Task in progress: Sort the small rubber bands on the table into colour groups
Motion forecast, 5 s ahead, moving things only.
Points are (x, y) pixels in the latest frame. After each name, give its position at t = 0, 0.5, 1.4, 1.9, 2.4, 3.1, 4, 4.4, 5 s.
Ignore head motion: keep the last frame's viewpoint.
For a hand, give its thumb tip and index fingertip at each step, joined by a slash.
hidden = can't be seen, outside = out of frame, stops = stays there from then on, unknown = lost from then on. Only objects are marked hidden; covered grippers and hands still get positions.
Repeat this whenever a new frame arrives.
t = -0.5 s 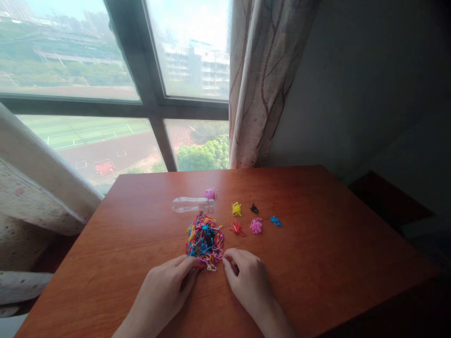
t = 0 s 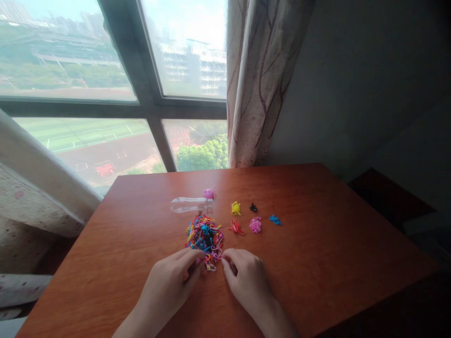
red rubber band: (203, 256) (237, 223) (236, 225) hidden hidden hidden hidden hidden hidden
yellow rubber band: hidden hidden hidden (208, 258) (212, 257) (237, 206) hidden hidden hidden
left hand: (198, 263)/(204, 264) (230, 223)/(231, 227) (195, 265)/(201, 265) (192, 277)/(202, 275) (194, 277)/(202, 279) (193, 277)/(201, 280) (193, 275)/(202, 274) (194, 278)/(204, 278) (197, 276)/(208, 272)
right hand: (228, 261)/(224, 267) (229, 261)/(222, 263) (223, 262)/(216, 261) (213, 261)/(207, 261) (215, 259)/(209, 258) (241, 210)/(238, 207) (231, 261)/(224, 263) (227, 265)/(220, 264) (223, 272)/(216, 274)

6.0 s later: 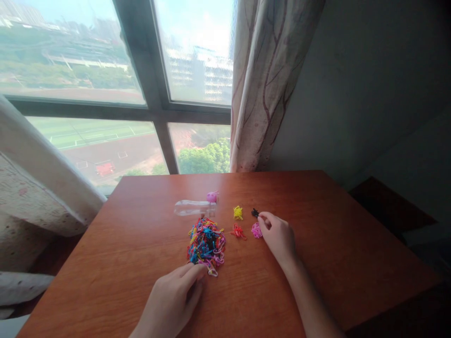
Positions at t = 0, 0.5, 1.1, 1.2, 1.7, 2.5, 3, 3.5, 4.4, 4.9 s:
pink rubber band: (214, 272) (214, 272) (211, 271) (211, 271) (210, 271) (208, 271) (224, 260) (259, 224) hidden hidden
left hand: (197, 278)/(208, 275) (205, 274)/(212, 271) (204, 274)/(207, 277) (203, 275)/(206, 276) (203, 273)/(206, 275) (201, 274)/(205, 272) (218, 258)/(220, 261) (254, 225)/(257, 226) (202, 277)/(208, 279) (202, 276)/(210, 279)
right hand: (261, 218)/(258, 217) (241, 256)/(235, 259) (238, 260)/(232, 263) (238, 260)/(231, 264) (238, 260)/(231, 264) (238, 260)/(231, 263) (238, 262)/(231, 264) (238, 260)/(231, 263) (232, 265)/(226, 266) (228, 270)/(222, 273)

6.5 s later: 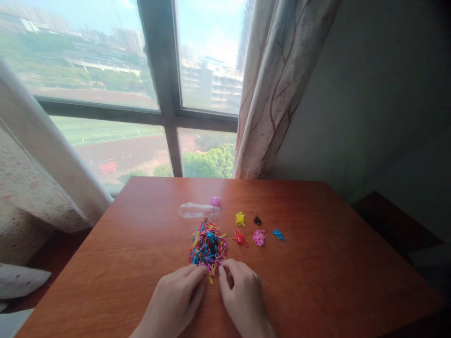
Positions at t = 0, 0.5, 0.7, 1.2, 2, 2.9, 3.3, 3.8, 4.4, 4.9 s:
black rubber band: (221, 266) (233, 263) (253, 238) (258, 220) hidden hidden hidden hidden hidden hidden
yellow rubber band: (211, 280) (211, 280) (211, 280) (211, 280) (211, 280) (210, 276) (215, 267) (241, 215) (242, 217) hidden
left hand: (200, 279)/(207, 282) (200, 279)/(208, 280) (200, 280)/(209, 281) (199, 281)/(208, 285) (200, 279)/(209, 280) (203, 281)/(207, 287) (205, 272)/(209, 274) (235, 213)/(235, 217) (225, 222)/(226, 224) (200, 273)/(206, 276)
right hand: (225, 268)/(221, 275) (235, 263)/(231, 272) (253, 239)/(250, 244) (262, 219)/(260, 219) (237, 259)/(231, 262) (227, 277)/(220, 279) (227, 277)/(220, 280) (227, 277)/(219, 280) (227, 278)/(219, 281) (223, 279)/(219, 280)

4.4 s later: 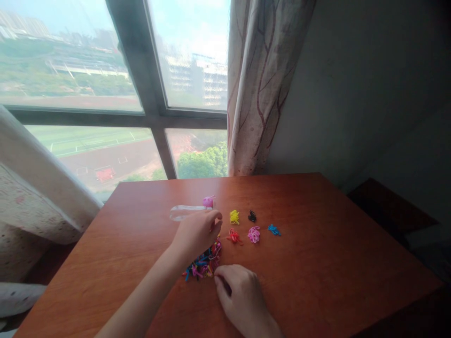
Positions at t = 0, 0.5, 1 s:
left hand: (217, 223)/(219, 225) (193, 278)/(200, 280) (195, 286)/(203, 289)

